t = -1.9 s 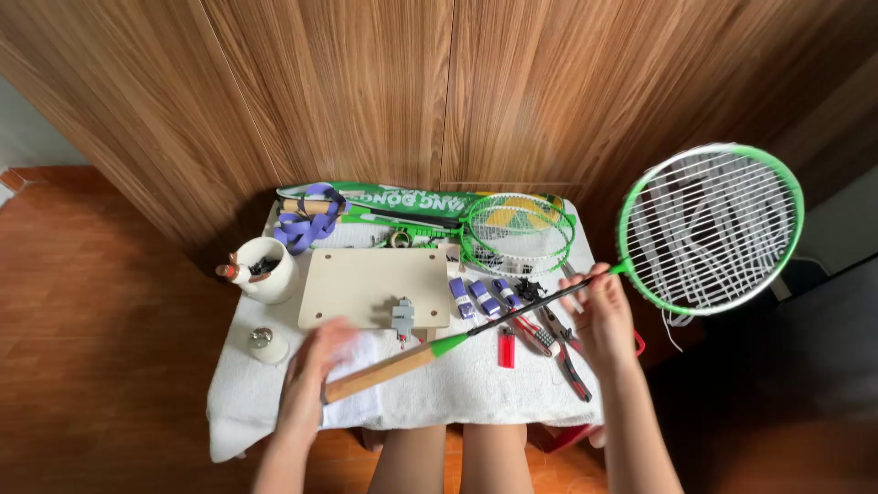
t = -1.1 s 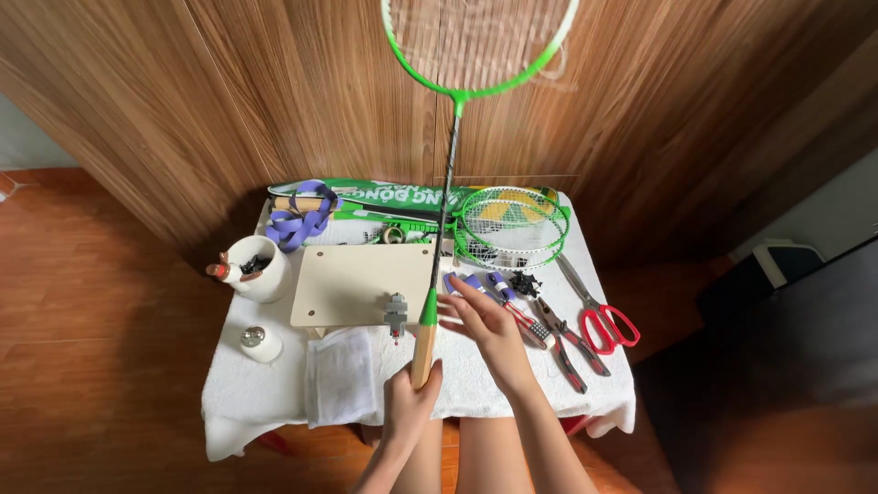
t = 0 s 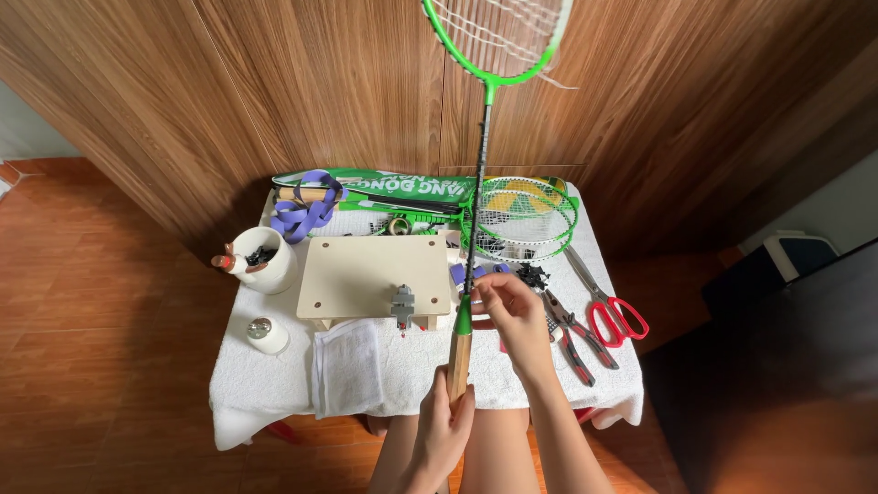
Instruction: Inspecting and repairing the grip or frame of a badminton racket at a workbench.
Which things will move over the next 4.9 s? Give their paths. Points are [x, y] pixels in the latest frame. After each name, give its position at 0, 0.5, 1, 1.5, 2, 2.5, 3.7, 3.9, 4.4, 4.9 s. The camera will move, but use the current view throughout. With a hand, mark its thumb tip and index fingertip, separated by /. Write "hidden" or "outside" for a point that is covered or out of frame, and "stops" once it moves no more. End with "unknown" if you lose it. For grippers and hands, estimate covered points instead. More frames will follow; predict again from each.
green and white badminton racket with broken strings and bare wooden handle: [483, 154] [495, 167] [517, 174] [467, 171] [461, 211] [494, 202] [513, 179] [512, 177] [509, 183] [520, 184]
left hand: [471, 389]/[462, 386] [478, 389]/[453, 376] [456, 379]/[444, 385] [433, 377]/[431, 380] [377, 401]/[366, 383] [415, 385]/[392, 375] [460, 343]/[446, 342] [463, 356]/[458, 363] [463, 349]/[460, 350] [469, 353]/[463, 359]
right hand: [484, 288]/[478, 285] [482, 288]/[474, 280] [484, 286]/[476, 289] [484, 296]/[476, 287] [486, 320]/[488, 304] [446, 310]/[453, 281] [481, 286]/[473, 285] [480, 289]/[471, 290] [480, 290]/[475, 276] [484, 292]/[475, 288]

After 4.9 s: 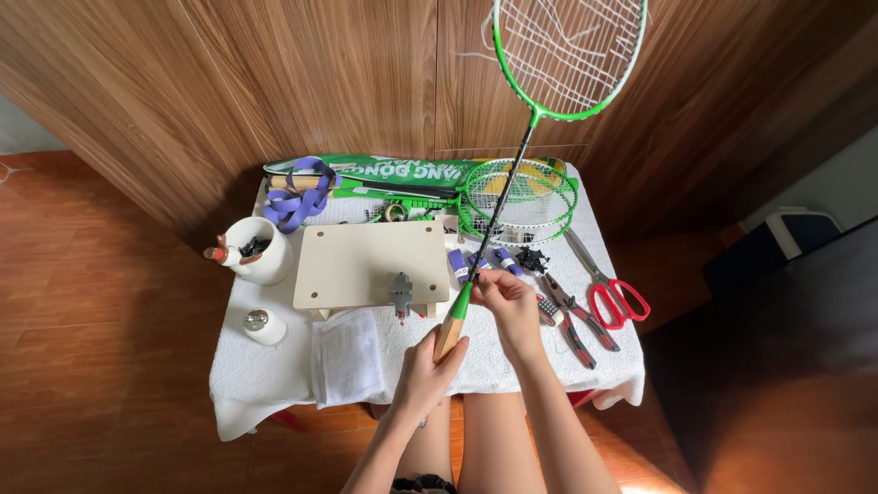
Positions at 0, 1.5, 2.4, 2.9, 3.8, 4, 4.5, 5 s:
green and white badminton racket with broken strings and bare wooden handle: [514, 167] [504, 170] [520, 168] [497, 157] [529, 160] [519, 156] [531, 166] [557, 172]
left hand: [467, 340]/[461, 347] [463, 353]/[455, 362] [457, 353]/[448, 350] [466, 360]/[459, 374] [454, 350]/[440, 325] [464, 356]/[442, 342] [451, 349]/[430, 338] [434, 347]/[424, 339]
right hand: [481, 279]/[471, 275] [478, 290]/[468, 281] [483, 285]/[471, 285] [482, 285]/[465, 286] [485, 285]/[470, 285] [482, 287]/[468, 284] [482, 284]/[469, 283] [480, 289]/[475, 294]

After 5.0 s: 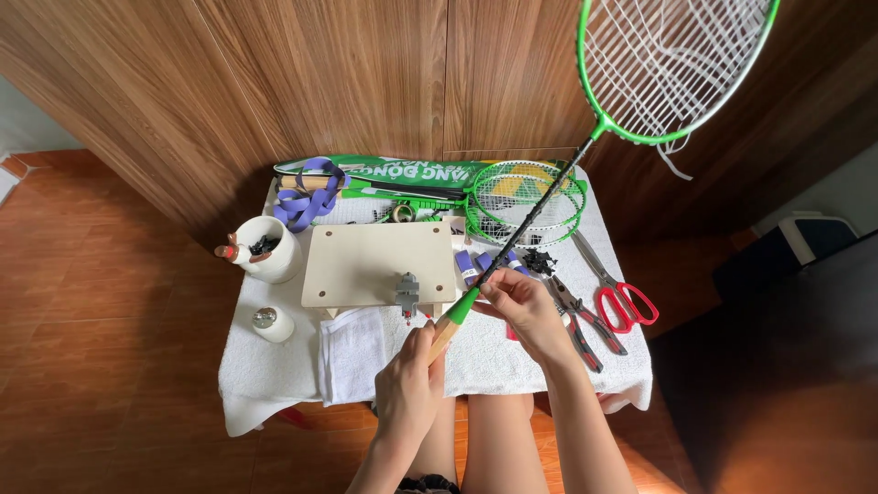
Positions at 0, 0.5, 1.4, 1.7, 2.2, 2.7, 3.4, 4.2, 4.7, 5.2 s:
green and white badminton racket with broken strings and bare wooden handle: [565, 170] [542, 169] [545, 174] [531, 156] [493, 156] [480, 159] [471, 159] [447, 136] [465, 116] [470, 120]
left hand: [440, 346]/[430, 338] [461, 358]/[435, 316] [462, 355]/[453, 334] [470, 357]/[460, 332] [473, 294]/[468, 271] [475, 291]/[477, 285] [470, 286]/[472, 281] [456, 258]/[457, 251] [467, 256]/[462, 245] [476, 262]/[477, 255]
right hand: [486, 288]/[481, 293] [485, 293]/[475, 287] [476, 321]/[480, 301] [465, 336]/[454, 310] [468, 317]/[473, 318] [460, 319]/[471, 314] [461, 316]/[473, 321] [445, 289]/[453, 291] [458, 283]/[468, 280] [466, 287]/[480, 293]

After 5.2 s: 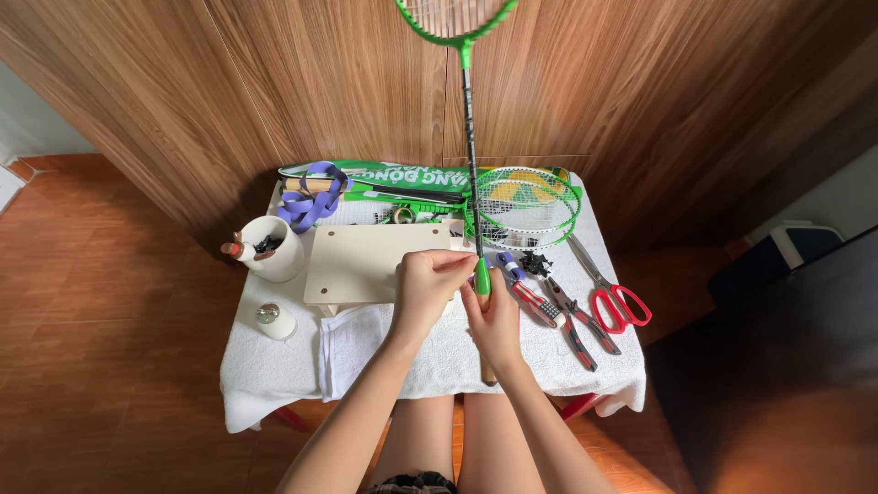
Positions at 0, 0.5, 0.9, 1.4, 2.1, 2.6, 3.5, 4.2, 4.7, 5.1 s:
green and white badminton racket with broken strings and bare wooden handle: [469, 126] [467, 134] [475, 148] [460, 146] [438, 158] [441, 153] [452, 140] [441, 141] [455, 144] [443, 141]
left hand: [473, 260]/[473, 254] [470, 271]/[466, 263] [463, 271]/[467, 269] [465, 271]/[466, 269] [446, 265]/[451, 267] [472, 275]/[460, 259] [446, 259]/[450, 260] [462, 261]/[460, 265] [444, 252]/[452, 258] [436, 253]/[445, 263]
right hand: [462, 285]/[476, 292] [462, 294]/[478, 296] [470, 301]/[466, 308] [470, 308]/[475, 293] [475, 306]/[455, 303] [474, 307]/[468, 290] [484, 296]/[473, 296] [465, 306]/[469, 296] [463, 306]/[459, 306] [478, 299]/[461, 298]

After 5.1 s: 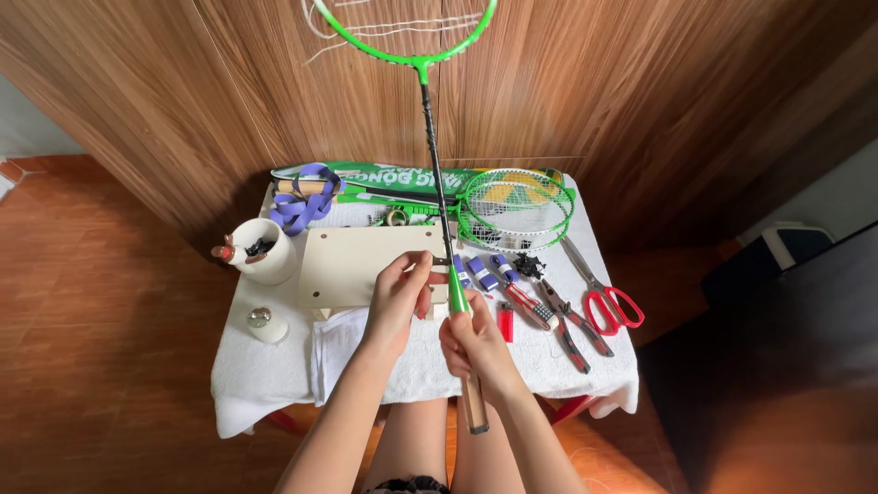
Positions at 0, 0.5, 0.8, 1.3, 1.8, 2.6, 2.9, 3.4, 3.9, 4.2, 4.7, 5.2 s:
green and white badminton racket with broken strings and bare wooden handle: [432, 144] [428, 139] [427, 152] [447, 149] [460, 152] [443, 156] [441, 166] [469, 160] [448, 150] [452, 156] [555, 141] [589, 143]
left hand: [425, 256]/[434, 266] [463, 279]/[453, 251] [445, 261]/[446, 261] [438, 248]/[446, 256] [466, 285]/[456, 240] [438, 242]/[439, 249] [434, 234]/[437, 243] [453, 270]/[441, 230] [445, 262]/[448, 263] [433, 245]/[440, 245] [436, 290]/[433, 272] [459, 330]/[462, 314]
right hand: [467, 303]/[450, 302] [465, 311]/[458, 307] [463, 304]/[442, 299] [466, 305]/[450, 305] [488, 303]/[454, 312] [455, 297]/[438, 294] [461, 293]/[435, 295] [480, 316]/[463, 307] [452, 319]/[457, 298] [452, 316]/[438, 314] [528, 320]/[495, 312] [550, 319]/[521, 310]

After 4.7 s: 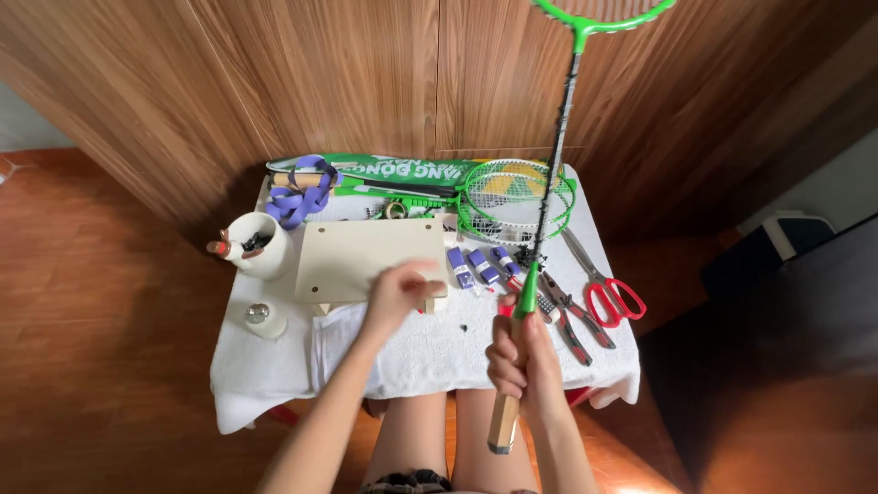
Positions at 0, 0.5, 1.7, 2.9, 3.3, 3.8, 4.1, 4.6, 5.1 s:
green and white badminton racket with broken strings and bare wooden handle: [561, 130] [596, 131] [485, 127] [525, 148] [518, 152] [519, 161] [534, 163] [519, 152] [549, 151]
left hand: [439, 285]/[436, 267] [463, 324]/[465, 308] [494, 302]/[512, 290] [479, 318]/[483, 316] [473, 324]/[473, 340] [479, 324]/[486, 337] [472, 323]/[471, 340] [452, 321]/[450, 343] [485, 320]/[468, 314]
right hand: [536, 314]/[502, 306] [558, 312]/[528, 304] [475, 334]/[488, 296] [486, 289]/[490, 284] [492, 288]/[484, 286] [488, 293]/[485, 290] [493, 287]/[489, 288] [508, 281]/[481, 272] [494, 280]/[487, 276]

